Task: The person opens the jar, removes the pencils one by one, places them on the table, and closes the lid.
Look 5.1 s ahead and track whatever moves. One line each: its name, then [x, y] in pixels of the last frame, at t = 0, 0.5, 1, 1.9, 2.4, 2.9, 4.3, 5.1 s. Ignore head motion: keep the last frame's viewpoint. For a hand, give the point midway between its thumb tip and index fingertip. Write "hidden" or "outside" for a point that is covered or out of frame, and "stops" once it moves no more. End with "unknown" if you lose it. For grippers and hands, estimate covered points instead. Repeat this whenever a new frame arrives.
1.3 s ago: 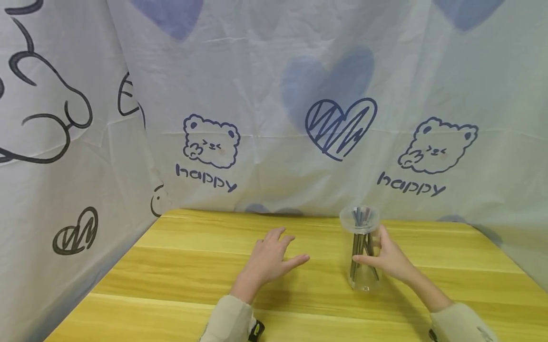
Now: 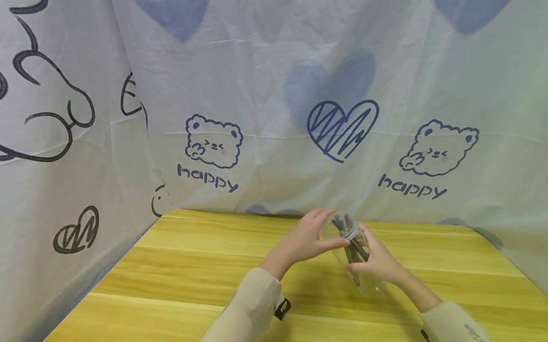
left hand: [337, 222] [344, 224] stops

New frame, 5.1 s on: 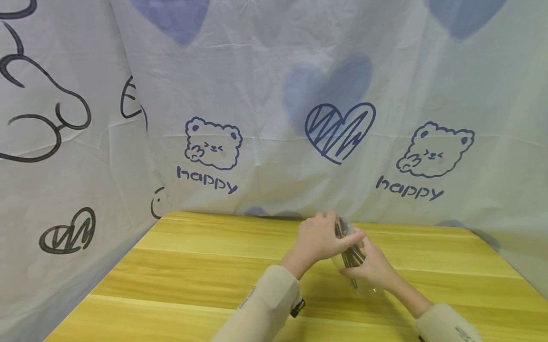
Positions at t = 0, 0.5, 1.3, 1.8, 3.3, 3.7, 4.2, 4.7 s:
round translucent jar lid: [341, 229] [340, 228] [339, 228] [339, 226] [340, 225] [341, 225] [340, 223] [338, 218]
left hand: [342, 226] [339, 226] [335, 233] [342, 226] [338, 228] [347, 223] [346, 223] [341, 211]

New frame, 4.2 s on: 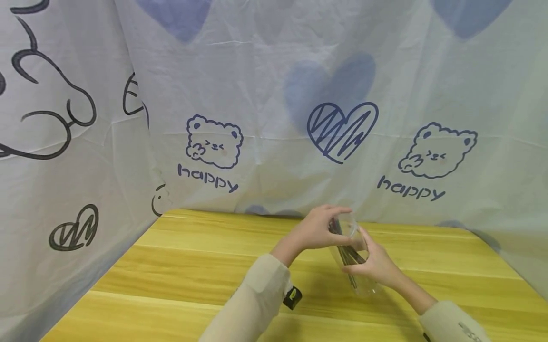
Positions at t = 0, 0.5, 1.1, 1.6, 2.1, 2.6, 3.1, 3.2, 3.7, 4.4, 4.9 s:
clear plastic pencil jar: [355, 257] [355, 258] [360, 257] [366, 260] [372, 260] stops
round translucent jar lid: [342, 223] [340, 218] [331, 218] [326, 223] [324, 226] [323, 232] [325, 240] [325, 241] [325, 251] [330, 257] [337, 259]
left hand: [348, 223] [343, 211] [334, 211] [335, 211] [328, 215] [326, 224] [323, 235] [321, 237] [318, 246] [325, 250] [329, 253]
right hand: [341, 240] [344, 239] [348, 240] [357, 241] [365, 243] [369, 245] stops

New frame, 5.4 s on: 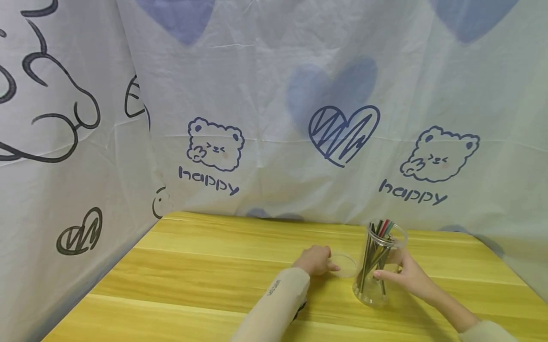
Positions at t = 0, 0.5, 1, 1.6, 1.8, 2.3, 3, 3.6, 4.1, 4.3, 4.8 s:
left hand: [329, 258] [324, 246] [327, 240] [338, 234] [344, 231] [359, 224] [371, 222] [368, 217] stops
right hand: [370, 252] [373, 249] [386, 239] [390, 223] stops

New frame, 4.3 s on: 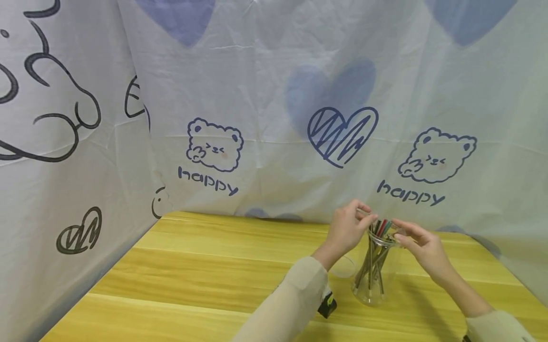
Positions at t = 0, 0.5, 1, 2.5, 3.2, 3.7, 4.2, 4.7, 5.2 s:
black pencil: hidden hidden [377, 257] [369, 215] [353, 191] [342, 205] [338, 225] [330, 234] [323, 246]
left hand: [367, 212] [368, 214] [369, 214] [358, 184] [332, 161] [323, 171] [323, 186] [316, 196] [310, 207]

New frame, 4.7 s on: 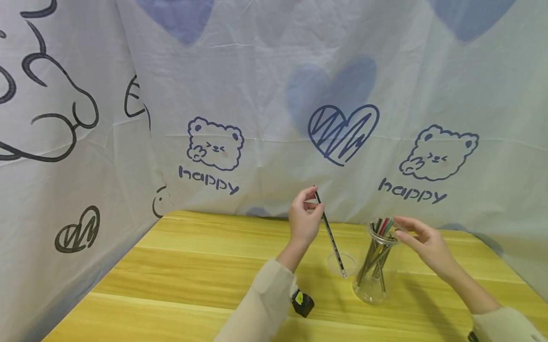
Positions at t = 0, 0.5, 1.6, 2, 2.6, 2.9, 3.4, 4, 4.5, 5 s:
black pencil: [330, 233] [324, 244] [312, 269] [315, 277] [319, 287] [320, 293] [323, 301] stops
left hand: [316, 195] [310, 206] [304, 229] [310, 237] [312, 249] [314, 255] [318, 264] [316, 268] [317, 253] [325, 235]

